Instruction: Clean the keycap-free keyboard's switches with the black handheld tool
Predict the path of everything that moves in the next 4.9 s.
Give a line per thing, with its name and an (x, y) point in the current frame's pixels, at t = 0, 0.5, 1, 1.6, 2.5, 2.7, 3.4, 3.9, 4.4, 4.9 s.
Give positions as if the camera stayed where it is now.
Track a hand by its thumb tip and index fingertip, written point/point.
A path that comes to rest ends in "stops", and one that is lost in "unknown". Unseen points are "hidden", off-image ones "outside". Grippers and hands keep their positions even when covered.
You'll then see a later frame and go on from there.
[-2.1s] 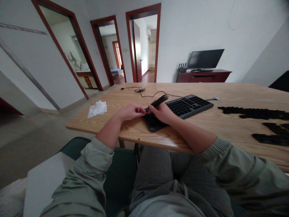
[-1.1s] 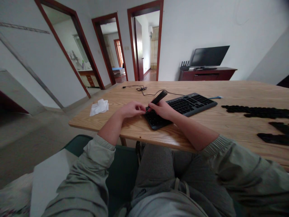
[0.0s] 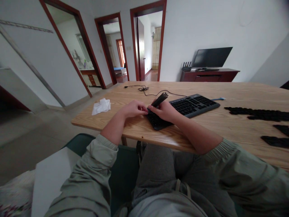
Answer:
black handheld cleaning tool: (158, 101) (159, 104) (161, 105) (162, 104) (158, 99) (156, 100) (168, 99) (176, 96) (176, 94) (189, 115)
left hand: (147, 114)/(147, 114) (146, 114)/(146, 113) (146, 114)/(146, 114) (147, 115)/(145, 112) (148, 114)/(142, 111) (148, 115)/(142, 111) (145, 115)/(150, 111) (154, 115)/(152, 115) (157, 113)/(152, 115) (160, 114)/(153, 116)
right hand: (149, 107)/(150, 110) (149, 109)/(149, 110) (152, 110)/(153, 110) (153, 109)/(153, 107) (149, 105)/(150, 105) (149, 107)/(149, 106) (158, 105)/(155, 104) (165, 100)/(163, 101) (165, 100)/(163, 100) (188, 116)/(186, 115)

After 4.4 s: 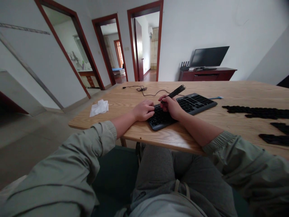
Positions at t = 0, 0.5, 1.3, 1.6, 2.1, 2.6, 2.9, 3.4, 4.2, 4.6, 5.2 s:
black handheld cleaning tool: (173, 94) (187, 115) (190, 100) (194, 100) (213, 91) (216, 102) (225, 112) (229, 119) (225, 115) (240, 113) (231, 120)
left hand: (155, 114)/(151, 115) (158, 114)/(151, 116) (174, 129)/(174, 127) (192, 124)/(187, 116) (185, 119)/(187, 118) (187, 131)/(190, 124) stops
right hand: (162, 100)/(160, 100) (186, 115)/(184, 114) (190, 105)/(191, 106) (193, 104)/(195, 105) (202, 94)/(204, 102) (206, 100)/(202, 108) (203, 115)/(202, 119) (204, 121)/(199, 120) (203, 114)/(198, 120) (217, 108)/(208, 117) (203, 120)/(200, 123)

